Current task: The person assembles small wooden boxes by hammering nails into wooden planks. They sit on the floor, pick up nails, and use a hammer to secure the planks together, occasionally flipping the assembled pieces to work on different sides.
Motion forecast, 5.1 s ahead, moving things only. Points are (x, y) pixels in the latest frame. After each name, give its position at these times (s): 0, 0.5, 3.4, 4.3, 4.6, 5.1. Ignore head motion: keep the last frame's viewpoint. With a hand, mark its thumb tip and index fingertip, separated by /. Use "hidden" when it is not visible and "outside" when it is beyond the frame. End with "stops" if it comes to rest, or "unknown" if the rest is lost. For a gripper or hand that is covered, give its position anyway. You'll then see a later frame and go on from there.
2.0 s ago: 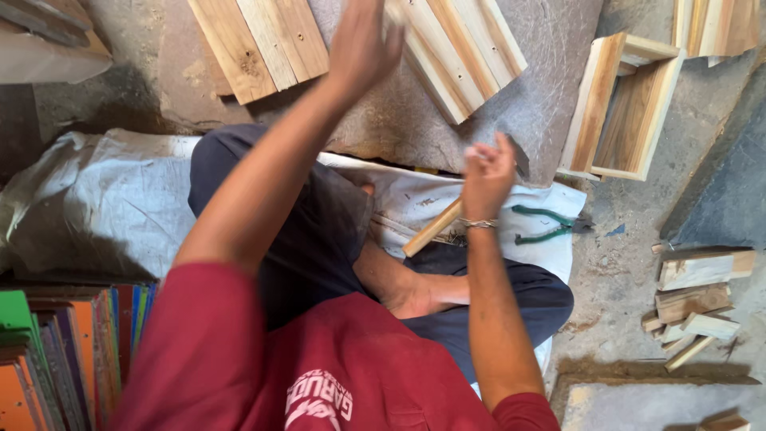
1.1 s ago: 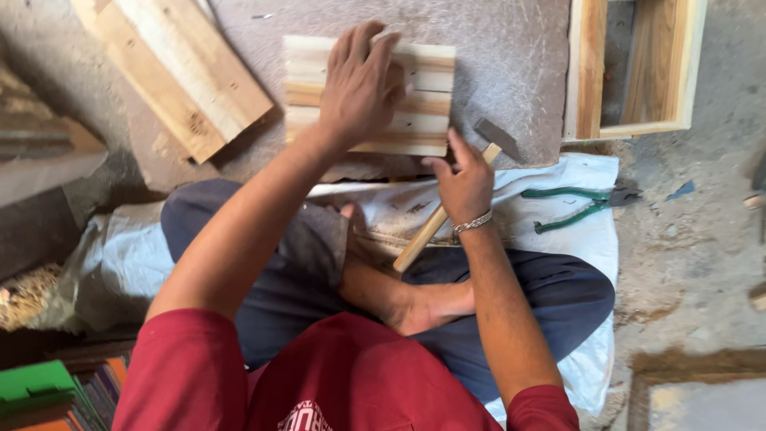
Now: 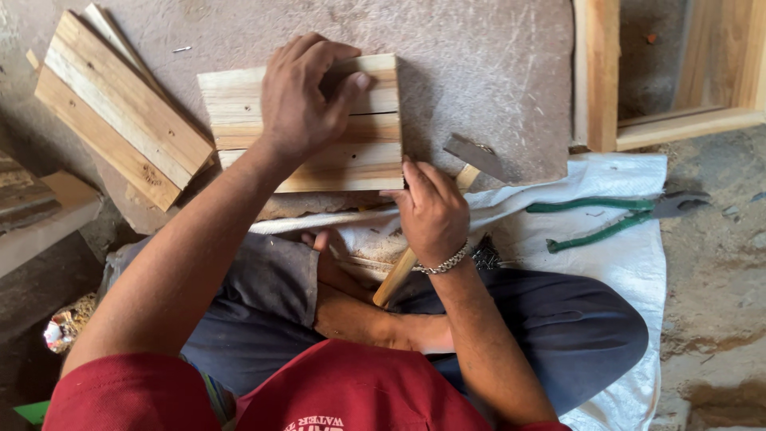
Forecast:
striped wooden plank panel: (304, 127) (297, 129) hidden (353, 110) (344, 111) (333, 116)
left hand: (364, 74)/(350, 62) (359, 78)/(342, 65) (513, 253)/(513, 248) (473, 285)/(486, 285) (379, 168)/(378, 165) (361, 51)/(362, 31)

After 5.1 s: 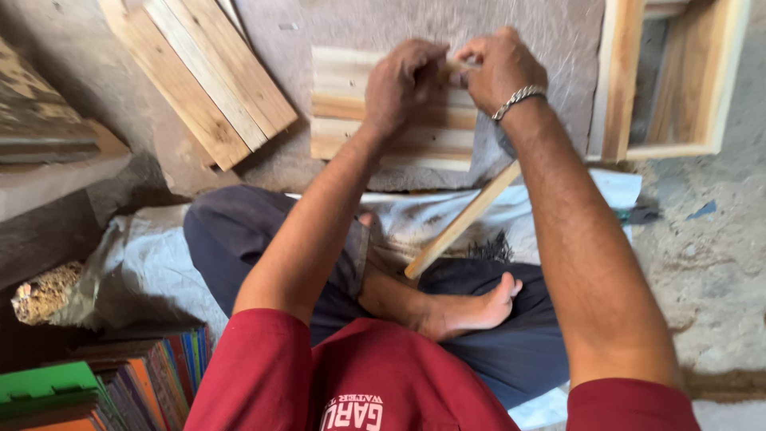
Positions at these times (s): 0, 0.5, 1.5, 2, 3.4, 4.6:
hammer with wooden handle: (472, 212) (472, 212) (477, 217) (474, 124) (470, 128) (519, 190)
left hand: (438, 57)/(445, 41) (437, 51)/(446, 42) (434, 59)/(425, 38) (439, 62)/(425, 25) (426, 54)/(413, 14) (448, 193)/(447, 184)
right hand: (454, 75)/(462, 60) (452, 73)/(460, 57) (458, 231)/(460, 215) (462, 179)/(487, 143) (484, 174)/(485, 149) (521, 210)/(520, 185)

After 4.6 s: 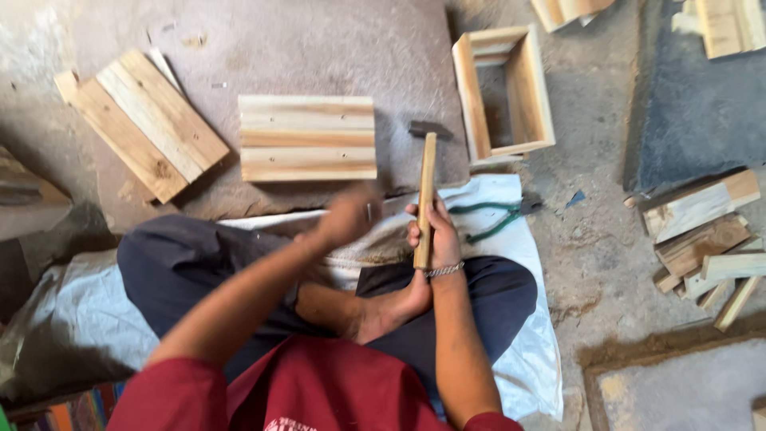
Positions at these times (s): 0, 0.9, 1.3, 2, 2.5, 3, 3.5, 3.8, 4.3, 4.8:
hammer with wooden handle: (426, 192) (434, 203) (430, 194) (418, 174) (418, 174) (422, 177) (393, 165) (305, 125) (277, 87) (286, 70)
left hand: (375, 208)/(373, 202) (416, 262)/(414, 260) (358, 222)/(354, 224) (264, 93)/(261, 84) (265, 86)/(261, 78) (265, 85)/(264, 78) (269, 88)/(269, 81) (273, 94)/(246, 65) (272, 94)/(230, 61) (265, 97)/(218, 61)
right hand: (432, 207)/(428, 190) (437, 211)/(432, 197) (423, 209)/(430, 193) (294, 97)/(290, 83) (288, 99)/(287, 85) (407, 194)/(432, 178) (383, 189)/(403, 158) (321, 170)/(323, 129) (295, 148)/(291, 105) (307, 145)/(305, 107)

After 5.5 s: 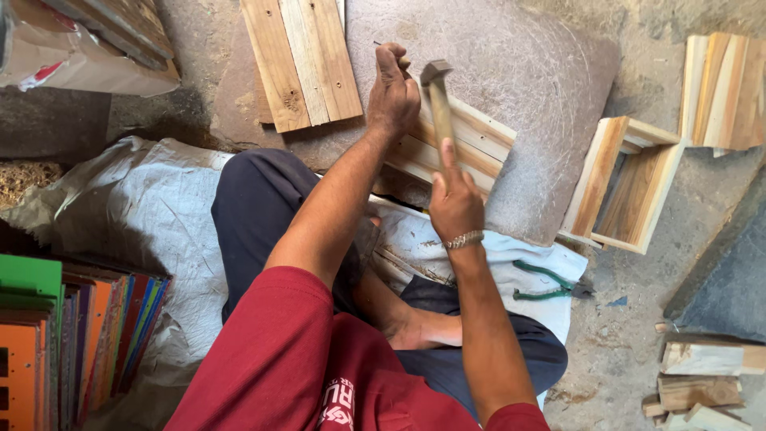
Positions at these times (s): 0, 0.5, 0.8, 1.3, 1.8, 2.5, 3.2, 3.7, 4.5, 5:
striped wooden plank panel: (443, 141) (441, 138) (442, 134) (445, 131) (445, 131) (445, 131) (474, 116) (504, 106) (507, 120) (522, 139)
hammer with wooden handle: (444, 129) (450, 129) (510, 196) (525, 234) (542, 230) (543, 227) (543, 233) (534, 228) (531, 229) (556, 234)
left hand: (403, 71)/(401, 48) (403, 72)/(398, 51) (409, 63)/(408, 46) (443, 281)/(447, 275) (461, 287)/(460, 282) (463, 265)/(478, 241) (478, 173)/(564, 94) (506, 104)/(509, 40) (504, 112)/(499, 65) (499, 152)/(504, 115)
right hand: (444, 166)/(461, 133) (439, 182)/(459, 146) (478, 231)/(512, 217) (514, 243)/(532, 221) (528, 236)/(542, 213) (530, 233)/(544, 209) (530, 241)/(543, 215) (521, 235)/(537, 212) (520, 237)/(537, 212) (519, 268)/(554, 249)

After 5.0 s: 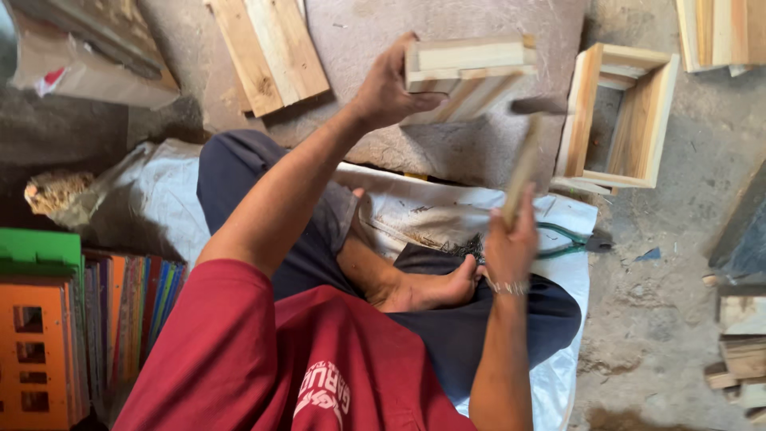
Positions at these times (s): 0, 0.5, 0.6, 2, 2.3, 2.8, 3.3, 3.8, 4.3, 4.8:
striped wooden plank panel: (464, 79) (471, 66) (473, 64) (472, 45) (467, 53) (471, 51) (474, 53) (467, 53) (471, 60) (458, 61)
hammer with wooden handle: (523, 165) (497, 132) (535, 97) (568, 54) (480, 107) (567, 74) (578, 74) (537, 89) (564, 68) (488, 137)
left hand: (444, 95)/(436, 57) (449, 90)/(437, 54) (448, 89)/(436, 54) (470, 47)/(457, 4) (474, 47)/(461, 5) (472, 45)/(459, 2) (470, 47)/(458, 4) (470, 53)/(459, 5) (474, 58)/(464, 12) (456, 42)/(441, 6)
right hand: (496, 209)/(529, 184) (485, 205)/(510, 163) (509, 210)/(534, 173) (500, 168)/(545, 111) (468, 180)/(489, 123) (519, 167)/(565, 117) (537, 168)/(589, 114) (508, 164)/(542, 111) (510, 173)/(534, 137) (468, 199)/(497, 155)

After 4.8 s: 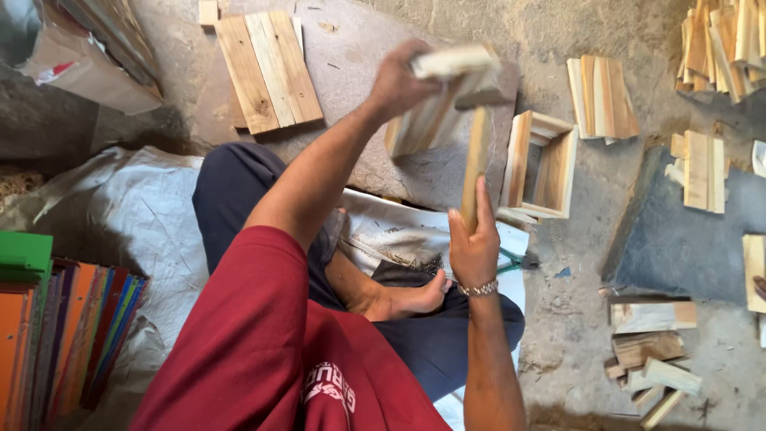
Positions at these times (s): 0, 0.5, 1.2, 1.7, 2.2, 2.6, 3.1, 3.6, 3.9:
striped wooden plank panel: (437, 98) (397, 124) (395, 114) (386, 124) stops
hammer with wooden handle: (475, 159) (482, 209) (489, 175) (483, 176) (472, 197) (470, 194) (469, 195) (468, 194) (459, 197)
left hand: (438, 83)/(428, 53) (372, 123)/(346, 94) (417, 107)/(400, 69) (405, 118)/(392, 76) (398, 227)/(404, 221) (426, 273)/(424, 270) (422, 261)/(415, 255) (402, 186)/(400, 184) (419, 99)/(418, 93)
right hand: (457, 208)/(487, 172) (473, 219)/(491, 200) (483, 197)/(505, 177) (472, 200)/(499, 178) (450, 230)/(486, 207) (447, 232)/(475, 218) (450, 229)/(472, 216) (465, 210)/(483, 197) (436, 113)/(435, 109)

